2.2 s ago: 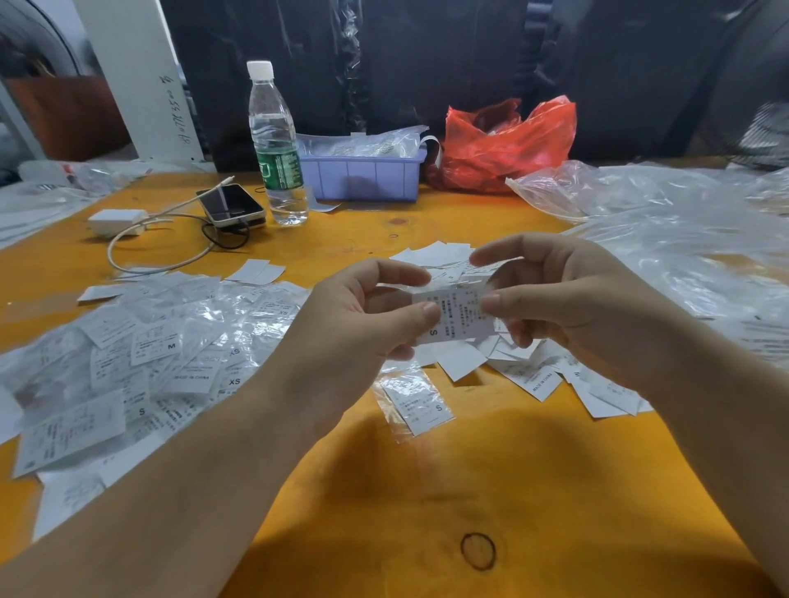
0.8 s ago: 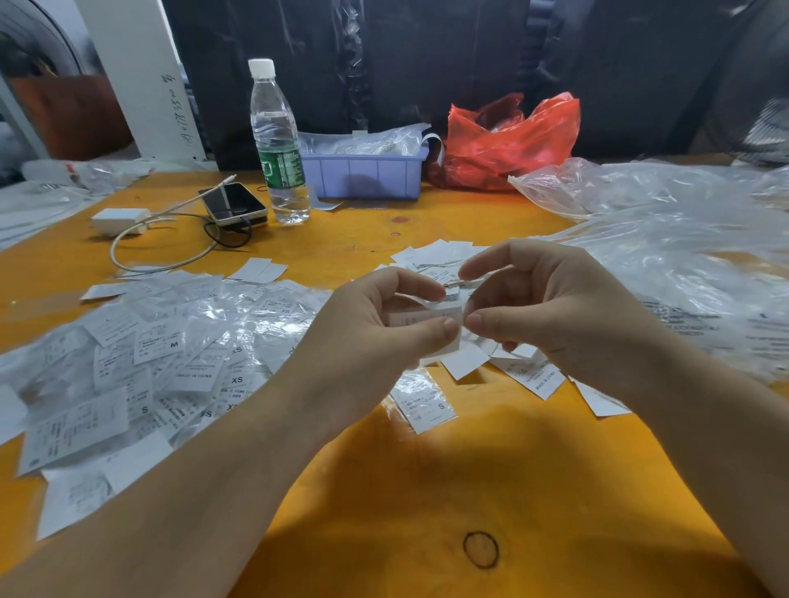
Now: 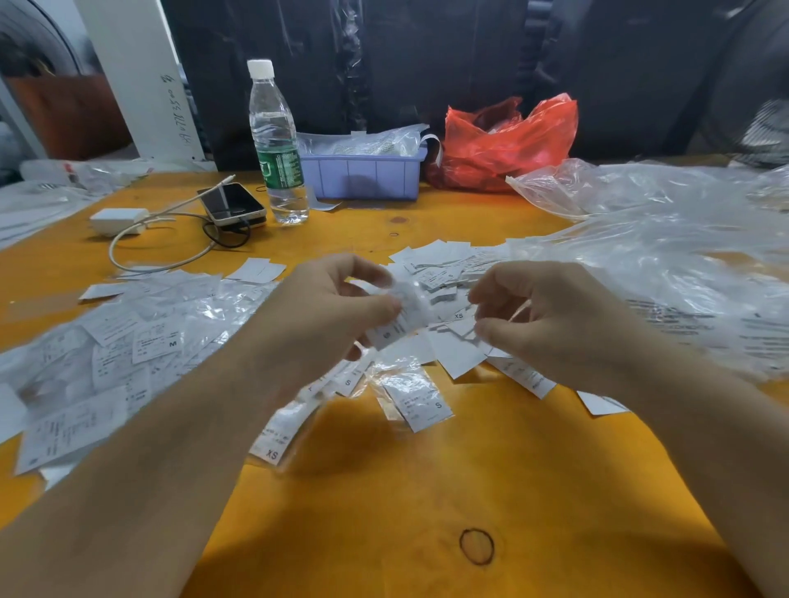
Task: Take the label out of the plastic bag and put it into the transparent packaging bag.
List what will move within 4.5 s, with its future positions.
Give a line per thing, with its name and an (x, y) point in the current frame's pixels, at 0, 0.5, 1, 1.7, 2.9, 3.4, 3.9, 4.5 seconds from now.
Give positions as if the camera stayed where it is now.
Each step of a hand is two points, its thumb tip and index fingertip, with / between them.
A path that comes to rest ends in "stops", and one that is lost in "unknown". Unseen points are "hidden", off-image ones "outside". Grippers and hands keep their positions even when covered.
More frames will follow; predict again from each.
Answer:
white S label in small clear bag: (394, 313) (349, 330) hidden hidden hidden hidden hidden hidden
white L label: (457, 354) (457, 354) hidden hidden (468, 334) (452, 332) (407, 279) (404, 273)
small clear packaging bag: hidden hidden hidden hidden (555, 250) (464, 297) (458, 293) (468, 302)
large clear plastic bag with printed text: (678, 284) (678, 284) (698, 281) (716, 289) stops
left hand: (400, 300)/(396, 287) (335, 341)/(339, 309) (497, 394)/(488, 353) (482, 378)/(485, 332) (443, 330)/(470, 312) (440, 314)/(452, 298) (382, 274)/(375, 246) (371, 264)/(368, 247)
right hand: (476, 320)/(466, 304) (485, 316)/(473, 298) (535, 281)/(528, 258) (522, 308)/(534, 287) (572, 255)/(568, 179) (474, 298)/(469, 260) (484, 301)/(470, 252) (491, 310)/(464, 253)

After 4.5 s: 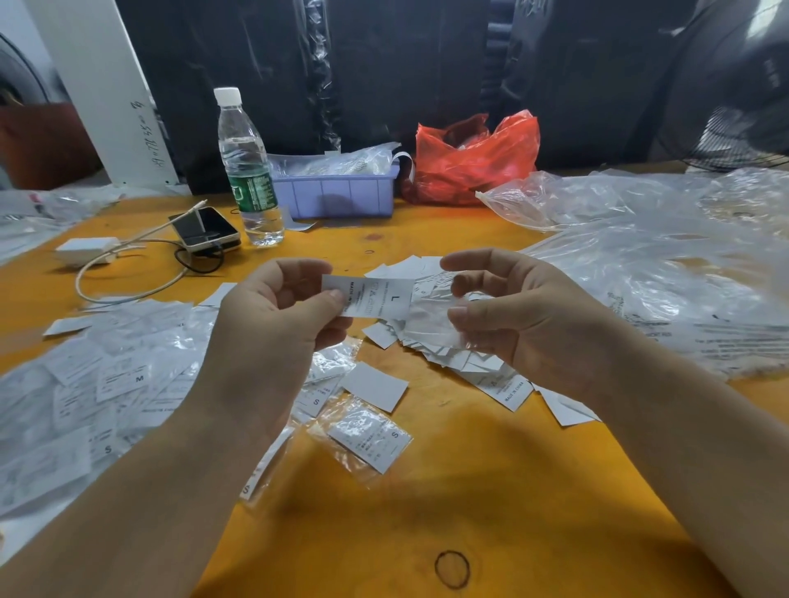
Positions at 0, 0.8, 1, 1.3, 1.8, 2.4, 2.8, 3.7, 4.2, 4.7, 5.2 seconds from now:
white L label: (367, 297) (364, 286) (371, 288) (383, 295) (392, 305) (406, 318) (406, 327) (375, 308) (371, 300) (368, 303) (365, 302)
small clear packaging bag: (434, 321) (437, 312) (436, 309) (443, 296) (441, 306) (437, 320) (437, 324) (442, 324) (446, 322) stops
left hand: (339, 288)/(335, 271) (334, 277)/(327, 267) (343, 281)/(330, 275) (356, 288)/(343, 282) (367, 293)/(352, 281) (386, 304)/(372, 285) (404, 320)/(390, 293) (368, 292)/(371, 297) (363, 285)/(364, 287) (366, 283)/(362, 290) (363, 278)/(361, 289)
right hand: (456, 328)/(430, 272) (454, 317)/(433, 264) (456, 312)/(436, 262) (460, 303)/(446, 255) (458, 309)/(444, 257) (450, 324)/(435, 273) (450, 326)/(433, 280) (456, 326)/(435, 281) (455, 323)/(437, 281) (455, 317)/(439, 279) (449, 317)/(441, 279)

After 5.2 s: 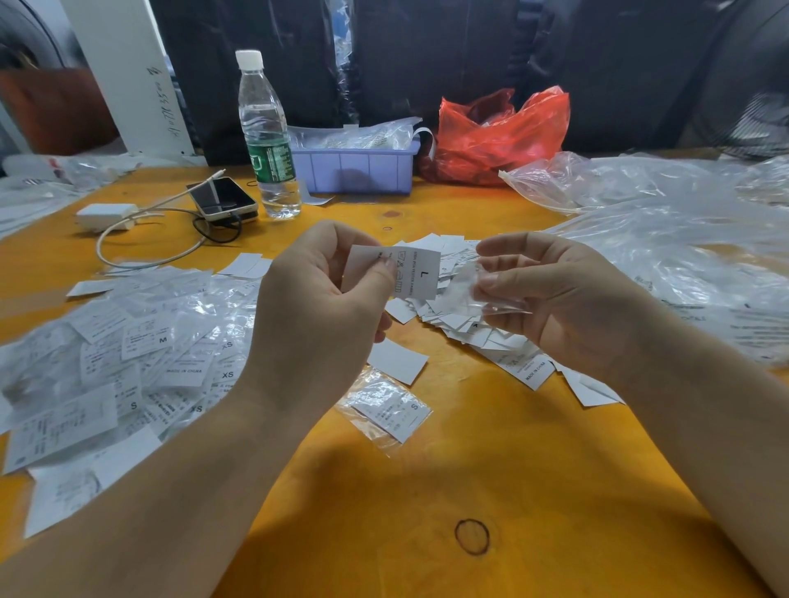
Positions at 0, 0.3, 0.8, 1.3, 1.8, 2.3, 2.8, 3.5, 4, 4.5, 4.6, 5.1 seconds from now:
white L label: (392, 271) (402, 271) (407, 284) (409, 289) (410, 290) (414, 286) (418, 288) (420, 290) (425, 301) (447, 317) (451, 323) (452, 327)
small clear packaging bag: (475, 292) (478, 291) (479, 296) (495, 299) (506, 298) (507, 296) (489, 306) (470, 312) (454, 325) (452, 323) (454, 326) (454, 330)
left hand: (391, 246)/(390, 256) (402, 249)/(400, 256) (409, 257)/(406, 268) (410, 262)/(406, 275) (413, 264)/(409, 277) (413, 265)/(419, 272) (410, 268)/(419, 270) (413, 279)/(414, 279) (416, 281)/(427, 291) (419, 289)/(425, 289) (427, 295)/(422, 287) (429, 286)/(423, 289)
right hand: (476, 291)/(469, 252) (474, 291)/(475, 257) (472, 294)/(470, 259) (481, 300)/(469, 256) (501, 299)/(475, 249) (504, 293)/(476, 248) (492, 307)/(472, 260) (480, 310)/(457, 268) (461, 327)/(445, 285) (466, 316)/(447, 280) (457, 317)/(445, 282) (458, 323)/(440, 292)

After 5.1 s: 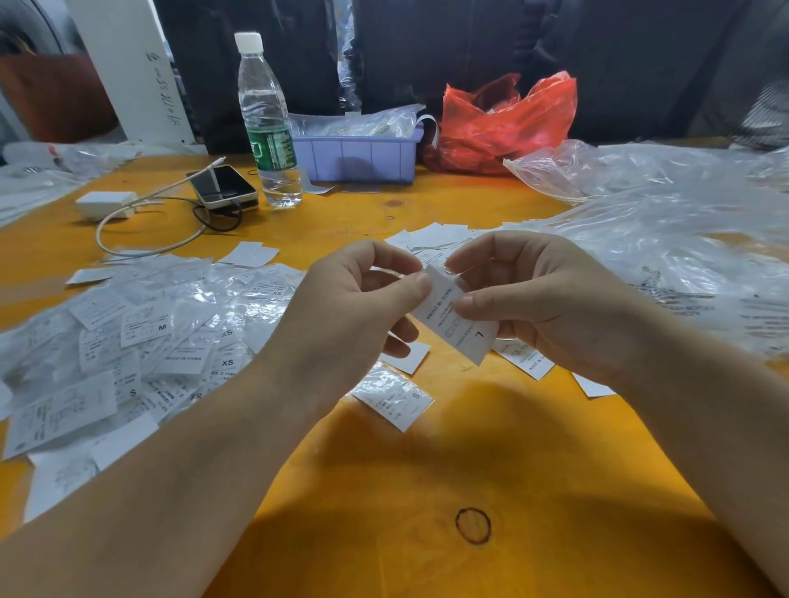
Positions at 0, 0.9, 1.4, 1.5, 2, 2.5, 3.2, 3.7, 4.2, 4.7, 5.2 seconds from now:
white L label: (454, 316) (430, 330) (423, 338) (406, 335) hidden hidden hidden hidden hidden hidden hidden
small clear packaging bag: (455, 318) (430, 330) (423, 338) (406, 335) hidden hidden hidden hidden hidden hidden hidden
white S label: (407, 358) (407, 358) (407, 358) (407, 358) (407, 358) (422, 348) (450, 322) (476, 337) (488, 353) (482, 347) (476, 347)
large clear plastic bag with printed text: (690, 269) (690, 269) (690, 269) (690, 269) (690, 269) (757, 240) (757, 243) (775, 253) (726, 261) (767, 261) (709, 265)
left hand: (430, 273)/(424, 276) (423, 279)/(429, 284) (422, 287)/(421, 279) (404, 289)/(406, 276) (291, 314)/(304, 289) (443, 351)/(416, 336) (430, 304)/(432, 320) (431, 304)/(440, 322) (442, 314)/(452, 333) stops
right hand: (459, 311)/(441, 280) (450, 306)/(437, 299) (450, 308)/(452, 321) (461, 300)/(457, 306) (507, 270)/(505, 268) (573, 215)/(570, 207) (568, 233)/(552, 235) (641, 223)/(619, 213) (621, 284)/(603, 272) (613, 223)/(593, 215) (496, 244)/(497, 224)

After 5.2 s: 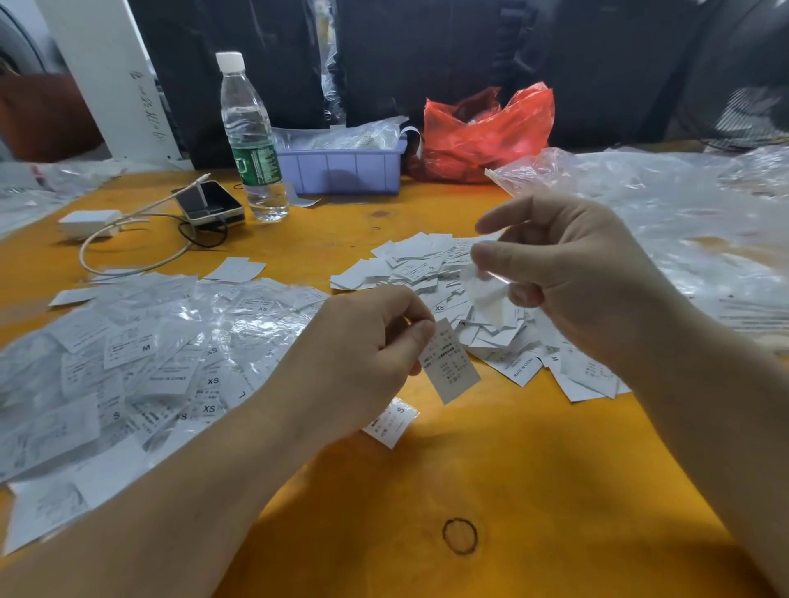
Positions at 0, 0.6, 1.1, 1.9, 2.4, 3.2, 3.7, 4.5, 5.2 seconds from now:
white S label: (448, 363) (444, 337) (427, 336) (383, 307) (378, 280) (381, 290) (390, 300) (405, 313) (412, 323)
small clear packaging bag: (488, 291) (451, 301) (452, 330) (433, 302) (439, 288) (439, 292) (436, 297) (443, 305) (435, 310)
left hand: (424, 320)/(433, 341) (412, 299)/(429, 316) (412, 288)/(421, 304) (382, 291)/(393, 303) (376, 267)/(382, 269) (380, 262)/(390, 271) (389, 270)/(395, 283) (412, 285)/(417, 296) (426, 290)/(409, 286)
right hand: (473, 257)/(474, 236) (452, 304)/(432, 280) (429, 332)/(431, 333) (439, 298)/(443, 313) (455, 286)/(469, 300) (454, 286)/(461, 299) (449, 296)/(456, 304) (441, 299)/(442, 305) (441, 305)/(434, 317)

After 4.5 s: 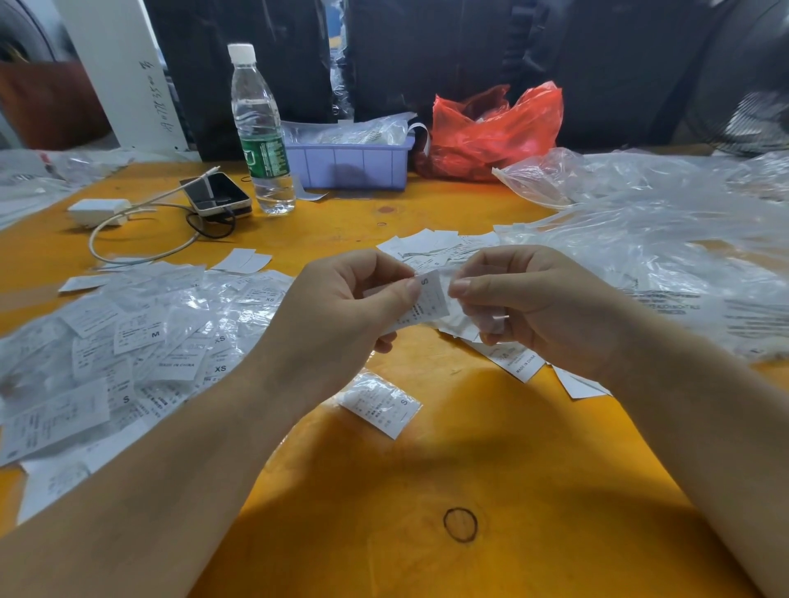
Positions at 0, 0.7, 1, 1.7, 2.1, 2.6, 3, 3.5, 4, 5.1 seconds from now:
white S label: (417, 302) (426, 310) (441, 308) (441, 317) (410, 275) hidden hidden hidden hidden hidden
small clear packaging bag: (449, 300) (441, 304) (445, 305) (441, 312) (411, 270) hidden hidden hidden hidden hidden
large clear plastic bag with printed text: (676, 274) (676, 274) (676, 274) (676, 274) (676, 274) (710, 243) (740, 251) (709, 253) (703, 250) (715, 252)
left hand: (419, 279)/(424, 290) (433, 284)/(416, 280) (413, 302)/(424, 303) (438, 304)/(424, 312) (403, 272)/(373, 281) (331, 323)/(355, 318) (413, 374)/(380, 352) (409, 325)/(391, 320) (414, 326)/(396, 331) (418, 326)/(398, 338)
right hand: (447, 293)/(448, 300) (448, 299)/(440, 311) (451, 291)/(451, 310) (435, 314)/(435, 319) (500, 248)/(499, 249) (542, 226)/(536, 228) (608, 222)/(575, 218) (603, 292)/(588, 277) (597, 291)/(575, 281) (604, 294)/(597, 287)

